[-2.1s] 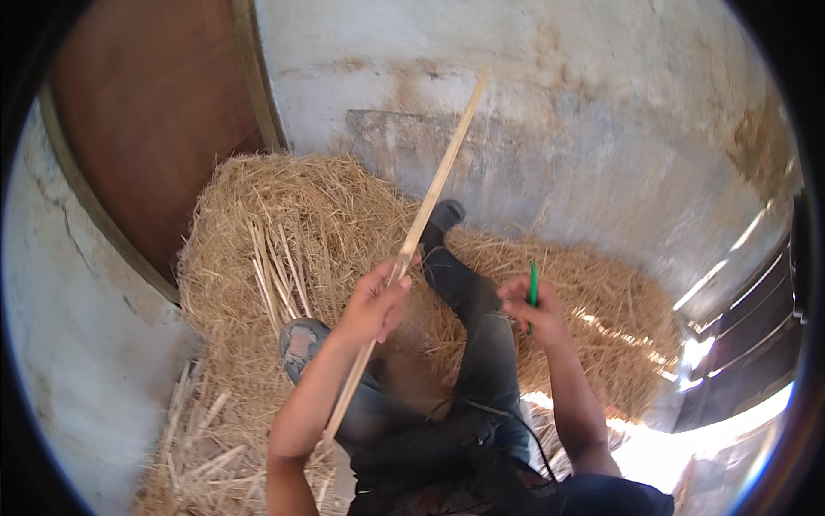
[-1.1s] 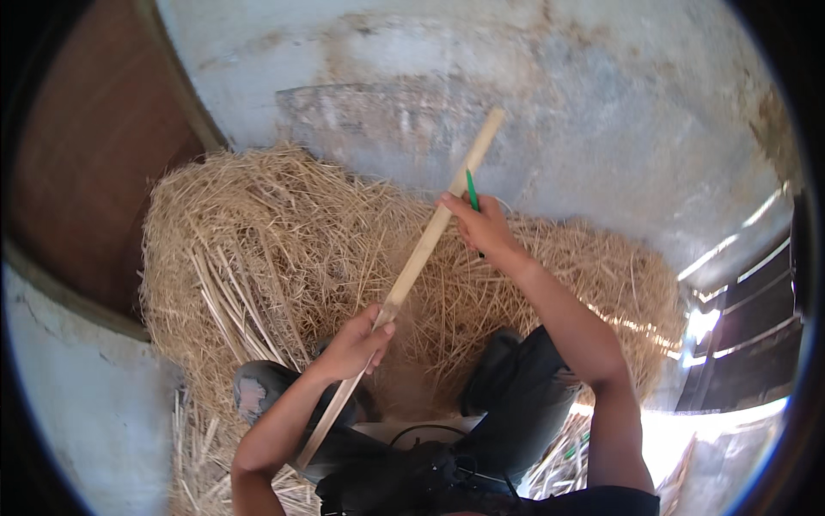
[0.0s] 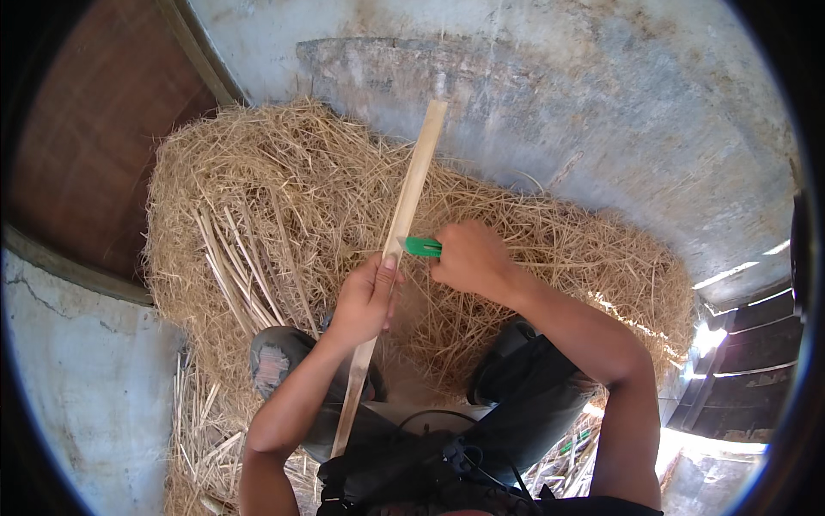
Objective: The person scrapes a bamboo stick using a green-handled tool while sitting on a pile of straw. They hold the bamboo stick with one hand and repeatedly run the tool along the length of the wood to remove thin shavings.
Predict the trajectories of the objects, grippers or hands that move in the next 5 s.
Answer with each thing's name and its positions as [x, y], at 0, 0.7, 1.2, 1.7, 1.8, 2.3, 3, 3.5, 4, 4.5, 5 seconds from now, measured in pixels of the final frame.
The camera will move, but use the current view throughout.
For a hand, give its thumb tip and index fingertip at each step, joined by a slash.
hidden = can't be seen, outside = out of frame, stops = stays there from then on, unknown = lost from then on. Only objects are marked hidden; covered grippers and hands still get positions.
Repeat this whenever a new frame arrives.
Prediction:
flat bamboo stick: [388, 264] [388, 304] [380, 280] [378, 300] [379, 293] [398, 310] [382, 300] [389, 319] [383, 301] [381, 304] [373, 302]
green utility knife: [440, 250] [540, 165] [430, 248] [486, 196] [447, 246] [504, 156] [437, 258] [521, 171] [428, 272] [547, 174] [454, 227]
left hand: [391, 258]/[397, 284] [402, 291]/[399, 308] [383, 279]/[379, 295] [395, 292]/[390, 313] [390, 284]/[387, 309] [398, 307]/[394, 330] [386, 284]/[396, 313] [396, 305]/[397, 334] [388, 288]/[389, 315] [389, 298]/[390, 322] [382, 289]/[386, 316]
right hand: [443, 264]/[451, 260] [529, 179]/[535, 183] [438, 257]/[444, 250] [477, 212]/[486, 219] [446, 254]/[456, 257] [491, 182]/[495, 185] [446, 275]/[455, 275] [507, 186]/[513, 193] [439, 287]/[447, 285] [531, 186]/[542, 180] [450, 238]/[425, 192]

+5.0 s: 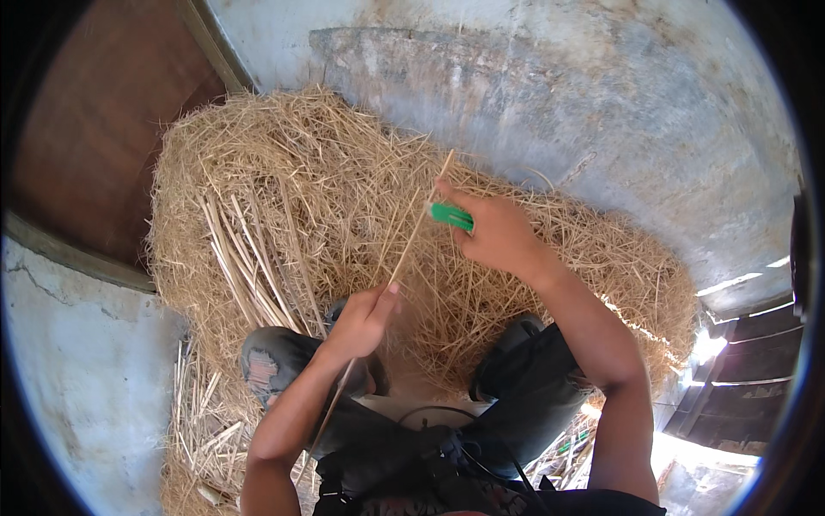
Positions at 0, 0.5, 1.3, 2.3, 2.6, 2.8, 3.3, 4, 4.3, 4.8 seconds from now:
flat bamboo stick: [383, 297] [381, 286] [386, 298] [392, 302] [402, 306] [395, 309] stops
green utility knife: [468, 223] [459, 241] [442, 261] [508, 195] [514, 206] [494, 225] [455, 263] [493, 223] [478, 222] [484, 225]
left hand: [394, 284]/[395, 311] [388, 277]/[392, 304] [399, 293]/[393, 314] [408, 293]/[401, 319] [420, 303]/[409, 324] [413, 303]/[404, 325] [407, 298]/[397, 318] [411, 303]/[398, 321] [413, 302]/[395, 322] [418, 305]/[394, 322]
right hand: [464, 235]/[441, 187] [450, 257]/[445, 239] [454, 262]/[462, 266] [486, 189]/[492, 196] [490, 178]/[495, 195] [472, 198]/[483, 219] [432, 238]/[440, 250] [467, 204]/[480, 231] [453, 210]/[462, 237] [453, 208]/[463, 238]

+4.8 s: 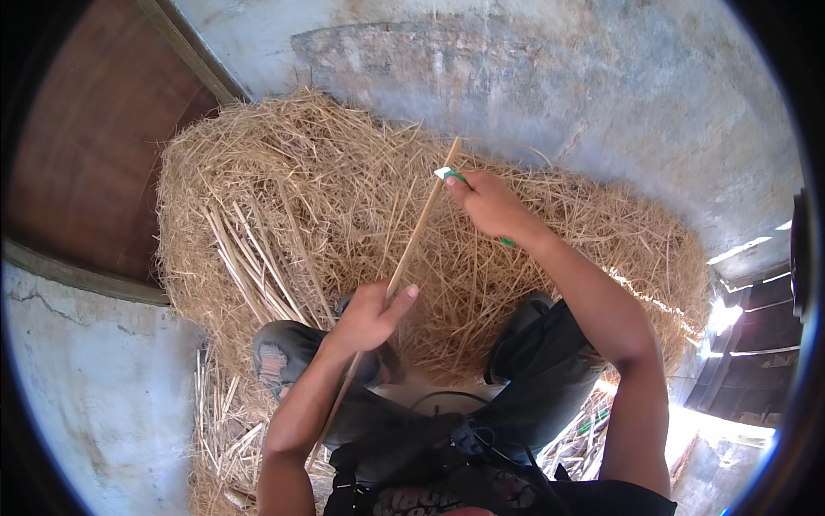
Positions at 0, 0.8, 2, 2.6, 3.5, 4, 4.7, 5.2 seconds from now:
green utility knife: [474, 204] [485, 199] [438, 255] [454, 225] [456, 212] [452, 222] [462, 228] [464, 202]
left hand: [414, 289]/[395, 309] [415, 297]/[395, 307] [388, 276]/[389, 290] [390, 278]/[390, 292] [392, 276]/[384, 289] [396, 279]/[383, 288] [396, 285]/[383, 294] [394, 272]/[381, 284]
right hand: [441, 190]/[456, 219] [458, 176]/[475, 204] [410, 234]/[433, 255] [425, 206]/[451, 229] [427, 192]/[446, 218] [426, 208]/[447, 227] [428, 214]/[457, 239] [438, 205]/[457, 221]

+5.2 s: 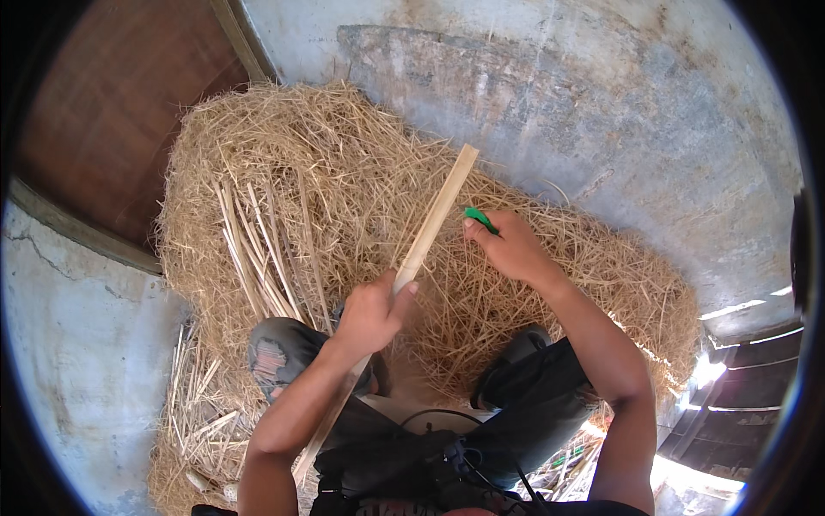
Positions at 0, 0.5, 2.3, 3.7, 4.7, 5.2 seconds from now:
flat bamboo stick: [397, 290] [398, 295] [383, 266] [393, 275] [398, 271] [410, 279]
green utility knife: [492, 228] [455, 264] [462, 283] [455, 296] [485, 251] [457, 249]
left hand: [413, 286]/[395, 296] [413, 291]/[394, 298] [415, 276]/[405, 270] [424, 293]/[417, 279] [418, 272]/[412, 278] [427, 277]/[413, 284]
right hand: [467, 227]/[481, 246] [457, 272]/[466, 271] [443, 302]/[465, 298] [445, 311]/[458, 305] [471, 259]/[482, 261] [463, 259]/[468, 258]

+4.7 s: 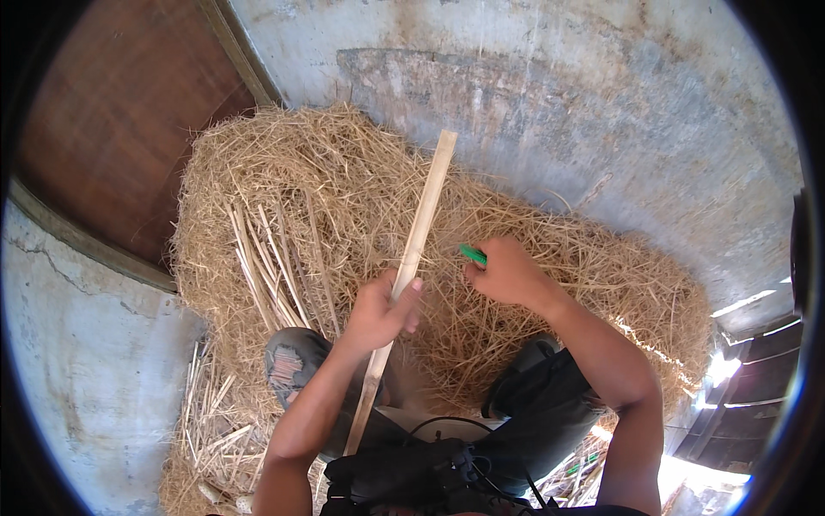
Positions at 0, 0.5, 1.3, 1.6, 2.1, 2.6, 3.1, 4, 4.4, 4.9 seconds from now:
flat bamboo stick: [402, 284] [415, 291] [437, 352] [421, 336] [432, 293] [418, 285] [422, 286] [444, 336] [419, 318] [422, 302]
green utility knife: [486, 262] [459, 261] [573, 184] [582, 204] [486, 253] [487, 253] [479, 255] [568, 176] [571, 201] [480, 239]
left hand: [421, 283]/[416, 290] [430, 289]/[418, 296] [451, 350]/[442, 337] [448, 332]/[435, 330] [458, 302]/[446, 299] [438, 292]/[431, 283] [439, 287]/[418, 297] [453, 341]/[456, 335] [433, 325]/[427, 319] [430, 310]/[424, 296]
right hand: [472, 270]/[484, 271] [466, 270]/[470, 269] [568, 189]/[569, 196] [570, 213]/[579, 220] [486, 268]/[494, 262] [486, 263]/[491, 261] [476, 259]/[481, 260] [562, 183]/[563, 186] [559, 206]/[561, 209] [488, 252]/[488, 247]

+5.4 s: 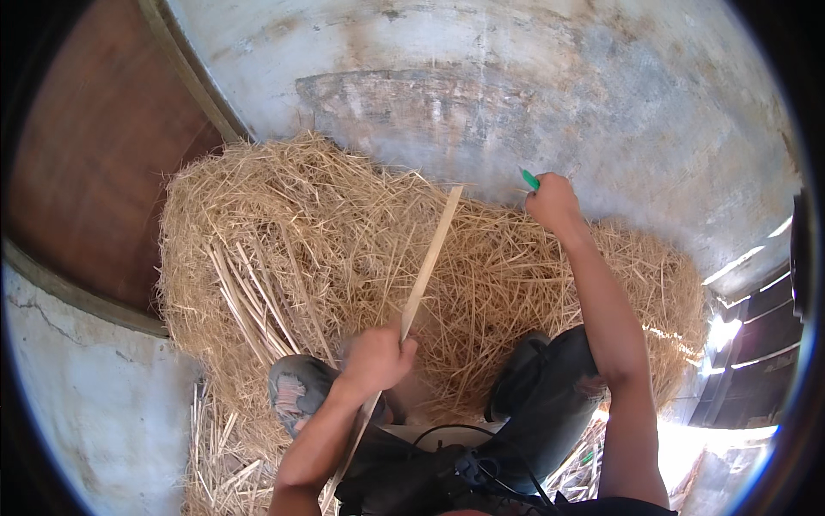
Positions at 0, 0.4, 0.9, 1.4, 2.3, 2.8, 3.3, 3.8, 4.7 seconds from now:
flat bamboo stick: [401, 335] [402, 336] [404, 334] [396, 347] [406, 316] [402, 307] [375, 311] [382, 313] [410, 293]
green utility knife: [536, 186] [474, 229] [496, 197] [560, 195] [449, 252] [439, 251] [486, 233] [485, 231] [463, 215]
left hand: [404, 340]/[404, 329] [411, 339]/[397, 324] [419, 321]/[408, 312] [407, 346]/[402, 339] [426, 297]/[416, 294] [417, 295]/[406, 297] [396, 295]/[383, 294] [401, 292]/[399, 298] [415, 301]/[416, 293]
right hand: [532, 197]/[537, 198] [488, 238]/[488, 238] [502, 197]/[503, 197] [553, 208]/[556, 208] [417, 270]/[452, 272] [420, 269]/[436, 266] [450, 255]/[465, 256] [454, 249]/[464, 246] [434, 215]/[441, 224]

